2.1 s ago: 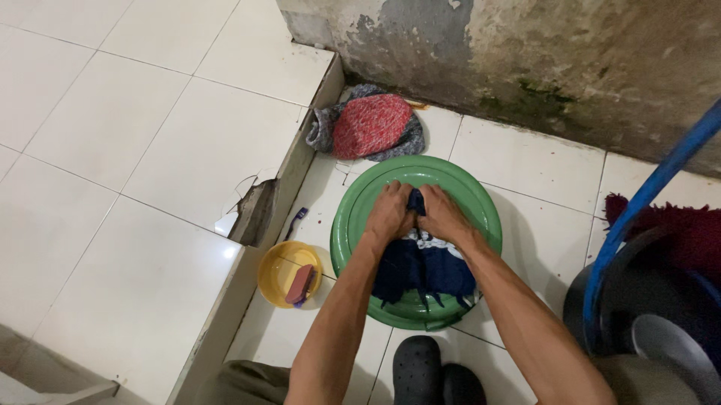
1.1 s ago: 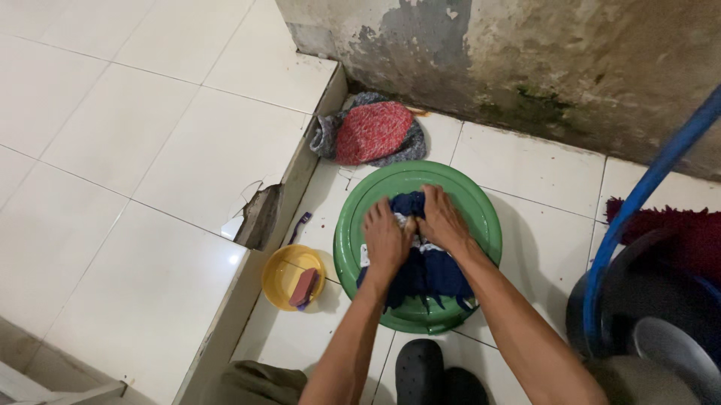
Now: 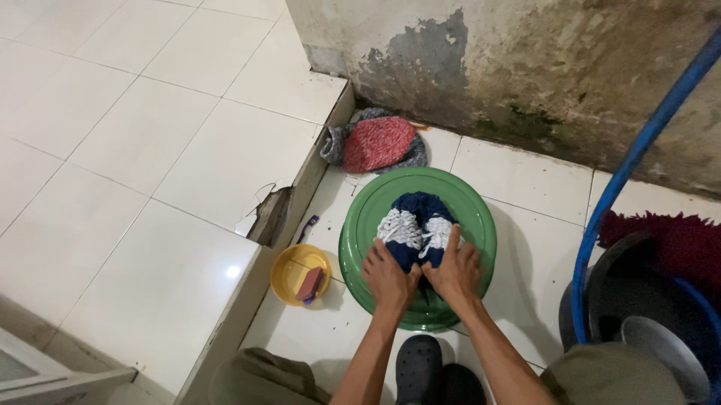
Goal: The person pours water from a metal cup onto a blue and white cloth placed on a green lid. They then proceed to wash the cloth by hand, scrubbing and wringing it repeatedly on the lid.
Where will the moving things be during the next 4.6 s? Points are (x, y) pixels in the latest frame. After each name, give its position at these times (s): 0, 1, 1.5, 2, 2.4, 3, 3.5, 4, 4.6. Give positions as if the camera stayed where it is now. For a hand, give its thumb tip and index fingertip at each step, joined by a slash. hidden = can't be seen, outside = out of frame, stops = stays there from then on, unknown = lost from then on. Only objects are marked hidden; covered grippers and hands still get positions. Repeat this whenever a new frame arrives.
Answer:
blue and white knitted cloth: (419, 234) (420, 232) (420, 230) (424, 211) (427, 219) (426, 232) (428, 244) (432, 239) (426, 235)
left hand: (417, 266)/(374, 238) (422, 271)/(390, 238) (413, 257)/(374, 233) (375, 244)/(376, 221) (376, 225)/(377, 202) (385, 239)/(386, 227) (386, 233)/(381, 222) (386, 240)/(389, 216) (364, 223)/(359, 209)
right hand: (425, 265)/(460, 224) (427, 255)/(456, 222) (426, 252)/(463, 220) (465, 246)/(465, 214) (459, 248)/(456, 207) (460, 241)/(450, 225) (464, 244)/(455, 231) (457, 239)/(470, 231) (471, 223)/(464, 216)

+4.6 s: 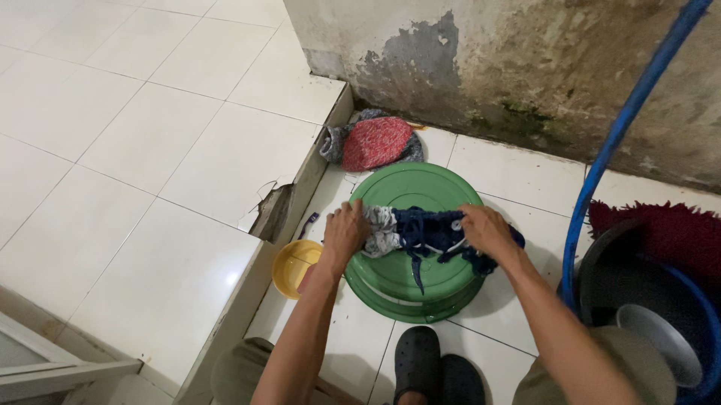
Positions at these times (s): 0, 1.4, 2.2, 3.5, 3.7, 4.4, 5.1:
left hand: (361, 220)/(357, 206) (404, 264)/(403, 247) (401, 260)/(393, 245) (416, 227)/(410, 198) (414, 221)/(408, 194) (410, 220)/(405, 198) (409, 230)/(409, 222)
right hand: (467, 220)/(460, 213) (477, 203)/(468, 189) (446, 260)/(450, 250) (433, 196)/(429, 188) (432, 216)/(432, 214) (481, 236)/(492, 222) (481, 198)/(483, 192)

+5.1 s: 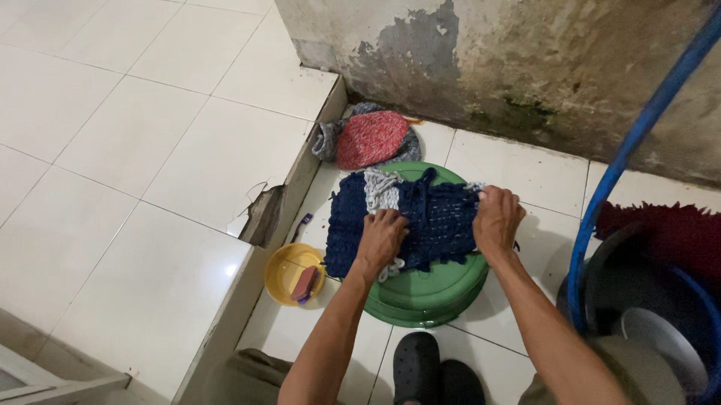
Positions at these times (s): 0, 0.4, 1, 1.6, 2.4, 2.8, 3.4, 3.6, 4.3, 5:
blue and white knitted cloth: (419, 223) (418, 222) (423, 224) (419, 226) (418, 229) (417, 231) (417, 231) (417, 228) (413, 236) (413, 239)
left hand: (406, 233)/(406, 224) (402, 221)/(398, 218) (424, 240)/(405, 217) (396, 226)/(383, 209) (403, 245)/(404, 219) (404, 230)/(407, 211) (416, 242)/(403, 226) (412, 242)/(403, 221) (404, 251)/(393, 226) (402, 257)/(394, 229)
right hand: (480, 199)/(482, 193) (437, 235)/(440, 213) (437, 212)/(442, 207) (440, 242)/(446, 213) (429, 249)/(429, 210) (420, 247)/(422, 212) (419, 241)/(424, 220) (422, 239)/(422, 216) (420, 248)/(413, 204) (426, 242)/(421, 226)

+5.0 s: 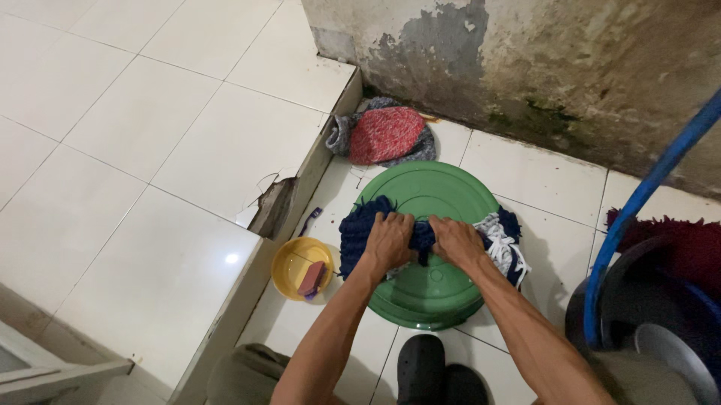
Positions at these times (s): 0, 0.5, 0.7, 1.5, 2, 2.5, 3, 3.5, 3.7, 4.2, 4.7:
blue and white knitted cloth: (427, 237) (429, 234) (432, 234) (436, 238) (435, 237) (442, 236) stops
left hand: (415, 255)/(408, 227) (417, 252)/(411, 214) (421, 274)/(407, 215) (415, 238)/(411, 222) (417, 239)/(409, 222) (407, 250)/(401, 217) (404, 236)/(402, 220) (411, 240)/(406, 210) (408, 259)/(402, 208) (398, 247)/(391, 217) (399, 241)/(395, 218)
right hand: (440, 241)/(435, 225) (439, 240)/(439, 222) (444, 236)/(441, 217) (427, 249)/(431, 221) (432, 247)/(432, 221) (440, 242)/(441, 210) (418, 243)/(420, 218) (421, 245)/(410, 204) (422, 243)/(417, 215) (411, 249)/(410, 210) (412, 247)/(416, 221)

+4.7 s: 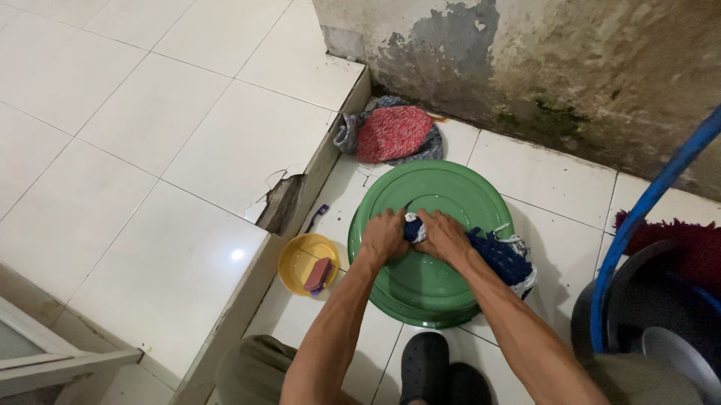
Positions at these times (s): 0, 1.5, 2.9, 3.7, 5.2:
blue and white knitted cloth: (447, 239) (444, 236) (446, 223) (436, 227) (428, 226)
left hand: (404, 240)/(401, 217) (405, 248)/(393, 211) (419, 219)/(410, 202) (429, 245)/(436, 202) (414, 210)/(426, 181)
right hand: (417, 246)/(422, 220) (433, 257)/(448, 215) (450, 242)/(458, 207) (451, 236)/(449, 217) (437, 237)/(437, 208)

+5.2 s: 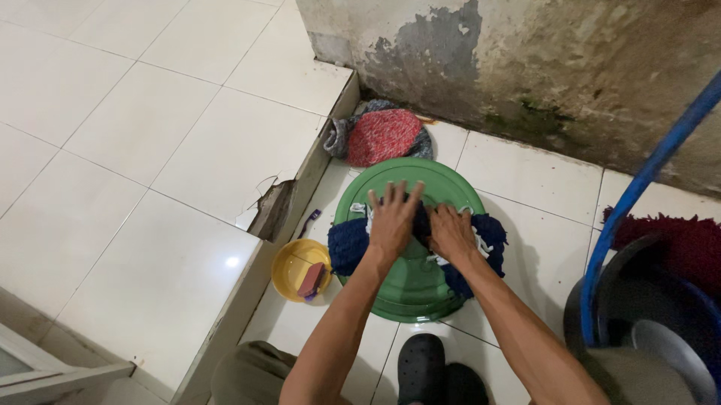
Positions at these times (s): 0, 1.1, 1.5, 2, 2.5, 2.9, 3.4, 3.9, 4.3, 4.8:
blue and white knitted cloth: (420, 227) (417, 214) (414, 219) (411, 223) (410, 223) (404, 217) (399, 221) stops
left hand: (407, 211)/(417, 183) (413, 217)/(403, 199) (403, 217)/(410, 191) (415, 216)/(411, 214) (419, 229)/(413, 203) (413, 220)/(407, 194) (412, 225)/(414, 201) (415, 224)/(411, 206) (411, 217)/(408, 201) (424, 235)/(430, 194)
right hand: (430, 238)/(429, 209) (423, 249)/(438, 196) (431, 234)/(429, 209) (434, 228)/(429, 217) (425, 267)/(443, 195) (424, 250)/(441, 193) (424, 239)/(431, 205) (424, 235)/(431, 205) (427, 257)/(439, 194) (435, 242)/(437, 204)

